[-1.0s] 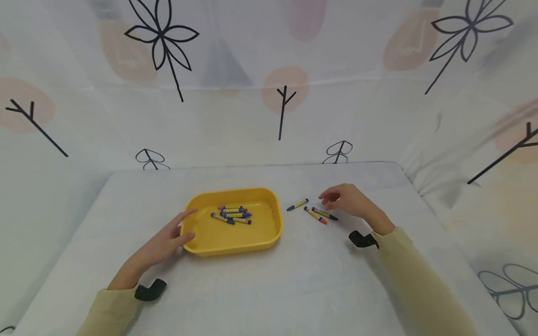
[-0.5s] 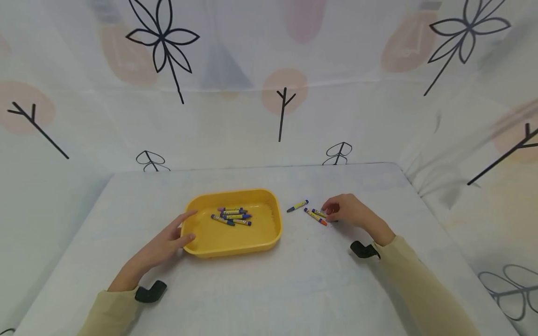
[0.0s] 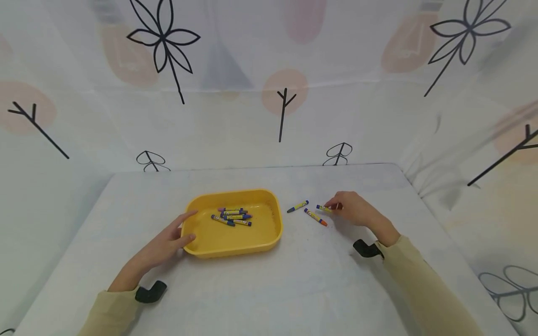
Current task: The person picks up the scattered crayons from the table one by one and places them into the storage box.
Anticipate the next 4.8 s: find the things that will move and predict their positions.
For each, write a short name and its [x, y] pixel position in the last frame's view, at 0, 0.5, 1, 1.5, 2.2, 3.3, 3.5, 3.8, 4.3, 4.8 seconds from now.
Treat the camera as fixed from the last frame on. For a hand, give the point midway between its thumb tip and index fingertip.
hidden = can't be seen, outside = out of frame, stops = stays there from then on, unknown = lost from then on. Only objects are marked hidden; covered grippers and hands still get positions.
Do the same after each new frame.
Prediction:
dark-tipped crayon with yellow wrapper: [327, 209] [313, 199] [277, 189] [239, 186] [230, 206] hidden hidden hidden hidden hidden
right hand: [338, 210] [322, 200] [285, 190] [249, 187] [239, 204] [256, 195] [272, 192] [299, 198] [323, 219] [324, 218]

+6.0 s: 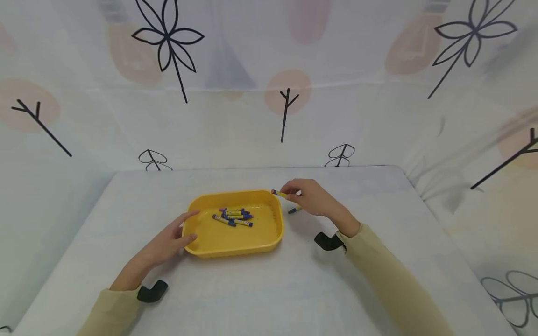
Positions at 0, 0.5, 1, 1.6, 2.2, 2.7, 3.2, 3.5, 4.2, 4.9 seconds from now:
orange crayon with yellow wrapper: [282, 195] [248, 182] [234, 193] [236, 207] stops
gray-blue crayon with yellow wrapper: [297, 208] [297, 208] [297, 208] [297, 208] [297, 208] [297, 208] [300, 206] [300, 209] [295, 196] [243, 176]
right hand: [291, 197] [256, 185] [242, 196] [244, 208] [243, 206] [276, 188] [308, 206] [311, 210] [307, 199] [254, 183]

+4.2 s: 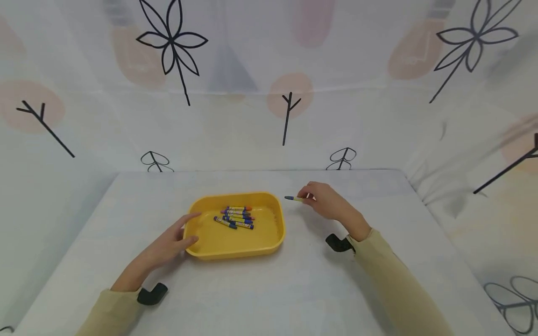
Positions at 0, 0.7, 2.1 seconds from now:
gray-blue crayon with yellow wrapper: [297, 199] [246, 180] [236, 207]
right hand: [308, 201] [255, 186] [247, 212]

